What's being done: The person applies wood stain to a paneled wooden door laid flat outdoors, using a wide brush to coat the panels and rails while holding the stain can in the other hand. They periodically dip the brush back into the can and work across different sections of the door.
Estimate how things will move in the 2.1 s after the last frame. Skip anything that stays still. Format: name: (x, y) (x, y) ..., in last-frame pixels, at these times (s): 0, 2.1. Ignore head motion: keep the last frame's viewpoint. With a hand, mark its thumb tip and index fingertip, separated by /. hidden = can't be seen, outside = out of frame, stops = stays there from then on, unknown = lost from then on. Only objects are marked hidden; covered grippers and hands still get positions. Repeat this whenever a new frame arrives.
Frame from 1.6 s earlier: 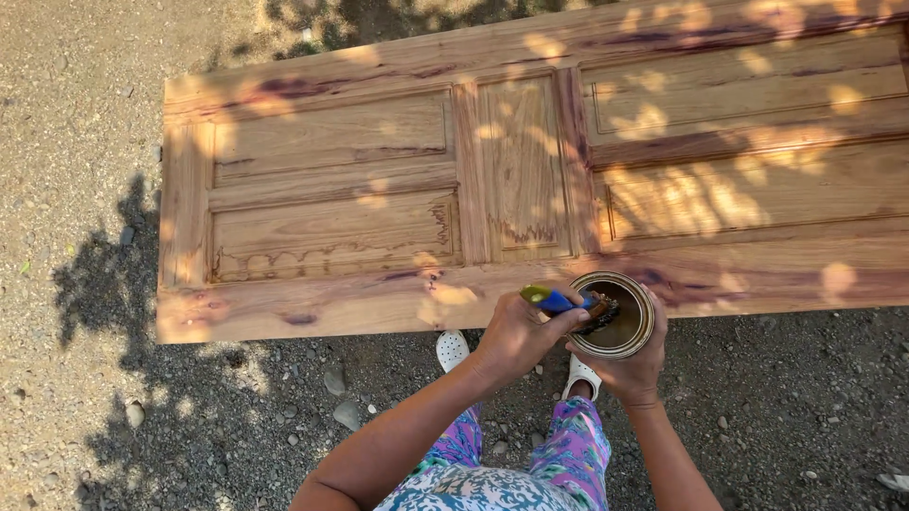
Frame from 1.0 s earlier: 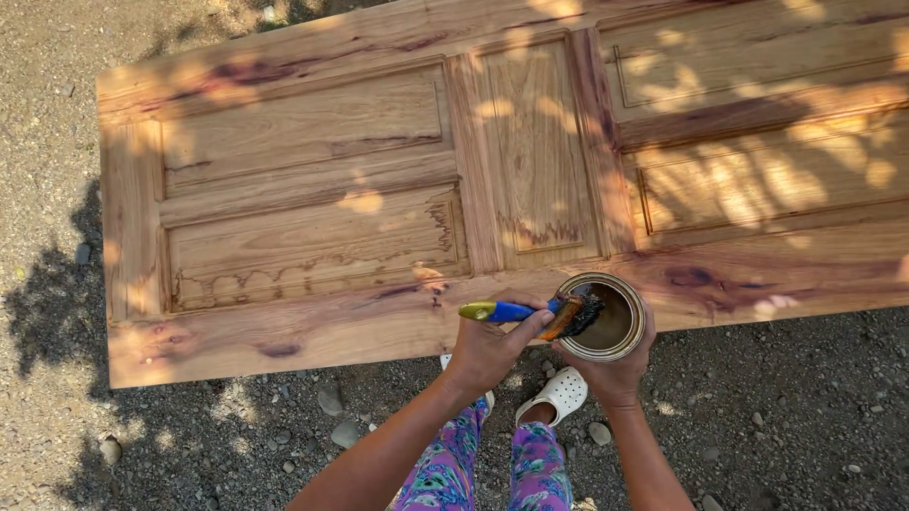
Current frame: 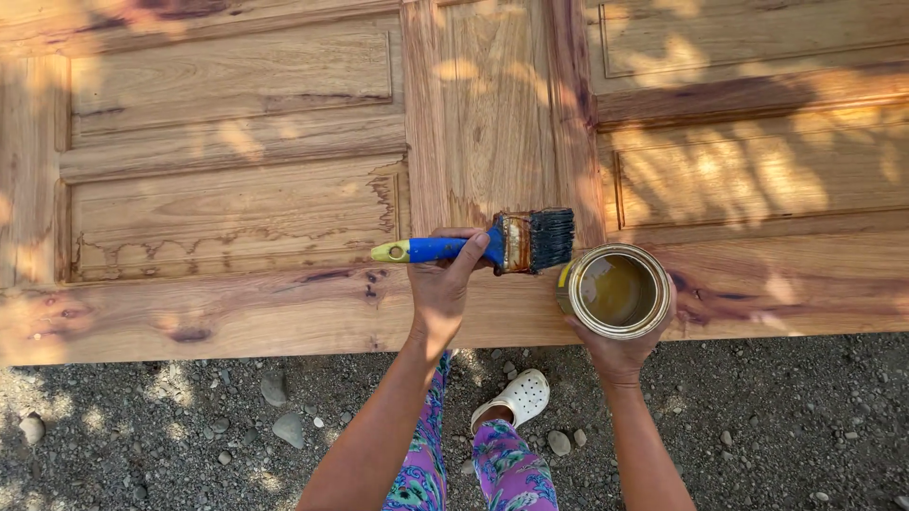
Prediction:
wide paintbrush with blue and yellow handle: (480, 246) (592, 163)
open green and yellow can of wood stain: (614, 291) (649, 325)
left hand: (485, 240)/(483, 235) (594, 172)/(591, 161)
right hand: (566, 316)/(664, 277) (596, 374)/(693, 359)

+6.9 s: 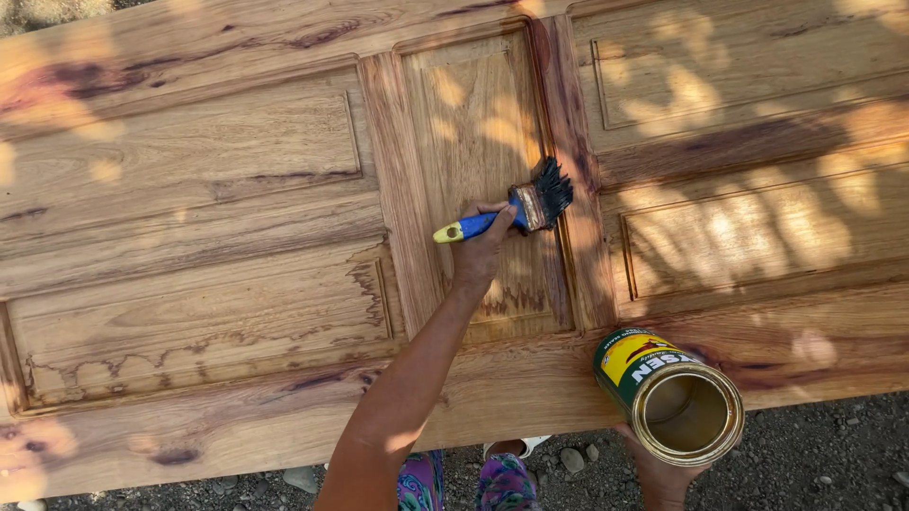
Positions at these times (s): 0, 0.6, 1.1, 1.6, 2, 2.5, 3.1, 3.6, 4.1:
wide paintbrush with blue and yellow handle: (508, 213) (513, 273) (540, 284) (548, 293) (524, 301) (556, 288) (541, 309) (508, 351) (503, 328)
open green and yellow can of wood stain: (668, 395) (657, 372) (659, 373) (663, 381) (664, 386) stops
left hand: (511, 209)/(507, 210) (525, 290)/(521, 279) (555, 297)/(549, 284) (556, 288)/(550, 283) (534, 293)/(528, 288) (566, 311)/(563, 292) (551, 320)/(545, 307) (517, 360)/(510, 357) (512, 336)/(505, 325)
right hand: (618, 431)/(702, 403) (610, 402)/(688, 376) (609, 402)/(683, 376) (613, 406)/(692, 379) (613, 409)/(697, 381) (607, 414)/(700, 392) (601, 409)/(709, 397) (602, 413)/(709, 401) (605, 408)/(705, 393)

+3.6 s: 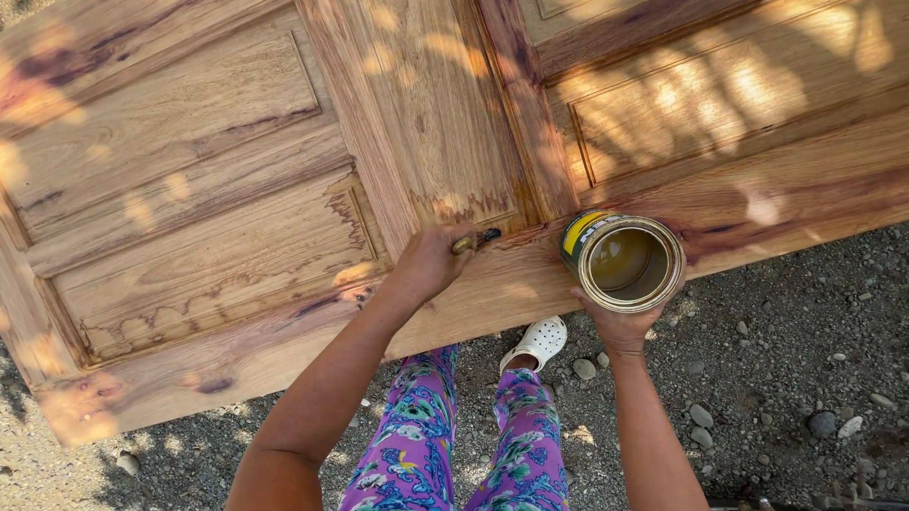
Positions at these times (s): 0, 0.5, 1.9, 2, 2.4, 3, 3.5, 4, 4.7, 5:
wide paintbrush with blue and yellow handle: (466, 244) (460, 225) (412, 216) (429, 236) (438, 228) (458, 210) (442, 209) (434, 211) (613, 291) (614, 304)
open green and yellow can of wood stain: (622, 260) (626, 260) (641, 257) (642, 258) (642, 259) (639, 261) (630, 265) (622, 282) (615, 298) (612, 298)
left hand: (476, 251)/(469, 250) (469, 230)/(463, 222) (424, 236)/(418, 225) (437, 248)/(431, 235) (438, 234)/(438, 223) (458, 227)/(457, 223) (438, 227)/(437, 224) (454, 211)/(445, 208) (626, 307)/(619, 282) (633, 314)/(621, 297)
right hand: (574, 295)/(675, 260) (578, 291)/(673, 255) (595, 284)/(703, 273) (596, 284)/(702, 272) (593, 283)/(694, 268) (587, 287)/(701, 273) (578, 290)/(689, 271) (568, 301)/(673, 276) (559, 312)/(660, 290) (564, 309)/(663, 290)

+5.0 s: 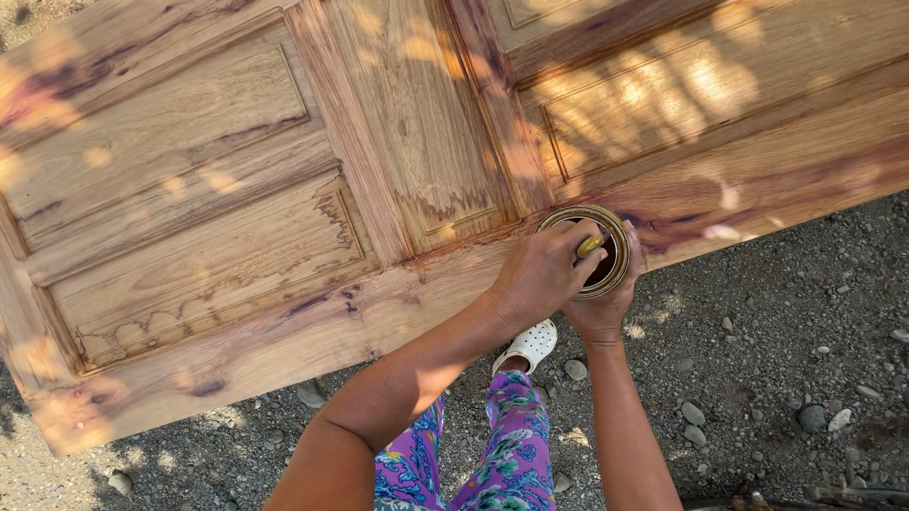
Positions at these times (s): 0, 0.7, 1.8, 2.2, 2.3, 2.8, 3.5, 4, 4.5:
wide paintbrush with blue and yellow handle: (587, 250) (590, 255) (584, 270) (576, 280) (575, 280) (420, 250) (304, 93) (326, 45) (346, 0)
open green and yellow can of wood stain: (588, 253) (592, 251) (614, 272) (615, 272) (616, 272) (605, 266) (615, 261) (623, 258) (625, 252)
left hand: (605, 257)/(592, 243) (600, 263)/(594, 244) (604, 283)/(598, 278) (590, 289)/(581, 284) (588, 290)/(580, 285) (431, 252)/(422, 246) (308, 83)/(300, 85) unknown
right hand: (546, 270)/(632, 237) (549, 263)/(624, 223) (562, 301)/(656, 263) (562, 301)/(657, 265) (562, 301)/(658, 266) (562, 292)/(656, 261) (576, 299)/(657, 270) (594, 297)/(650, 266) (582, 292)/(664, 262)

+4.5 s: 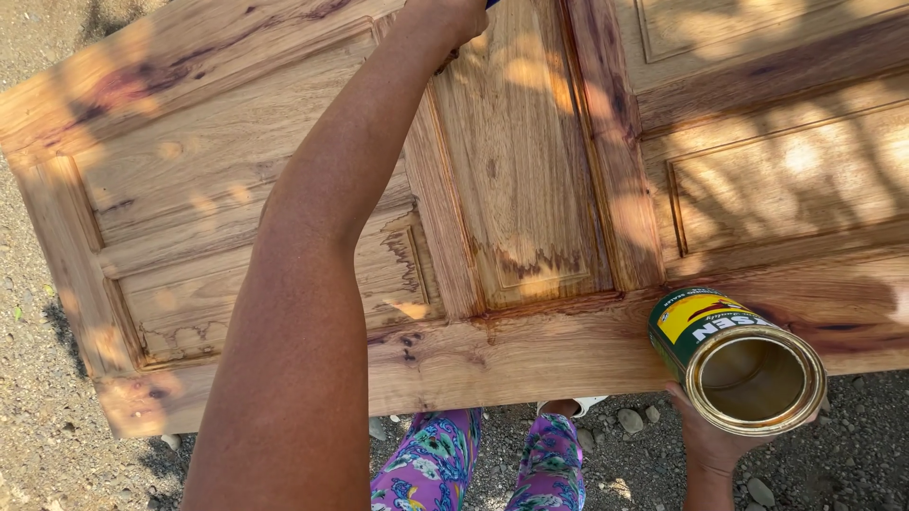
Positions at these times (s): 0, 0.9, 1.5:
wide paintbrush with blue and yellow handle: (487, 4) (539, 322) (488, 304)
open green and yellow can of wood stain: (737, 362) (732, 402) (731, 399)
left hand: (471, 28)/(470, 18) (532, 326)/(527, 324) (506, 308)/(494, 317)
right hand: (666, 388)/(788, 392) (663, 415)/(807, 432) (663, 416)/(807, 436)

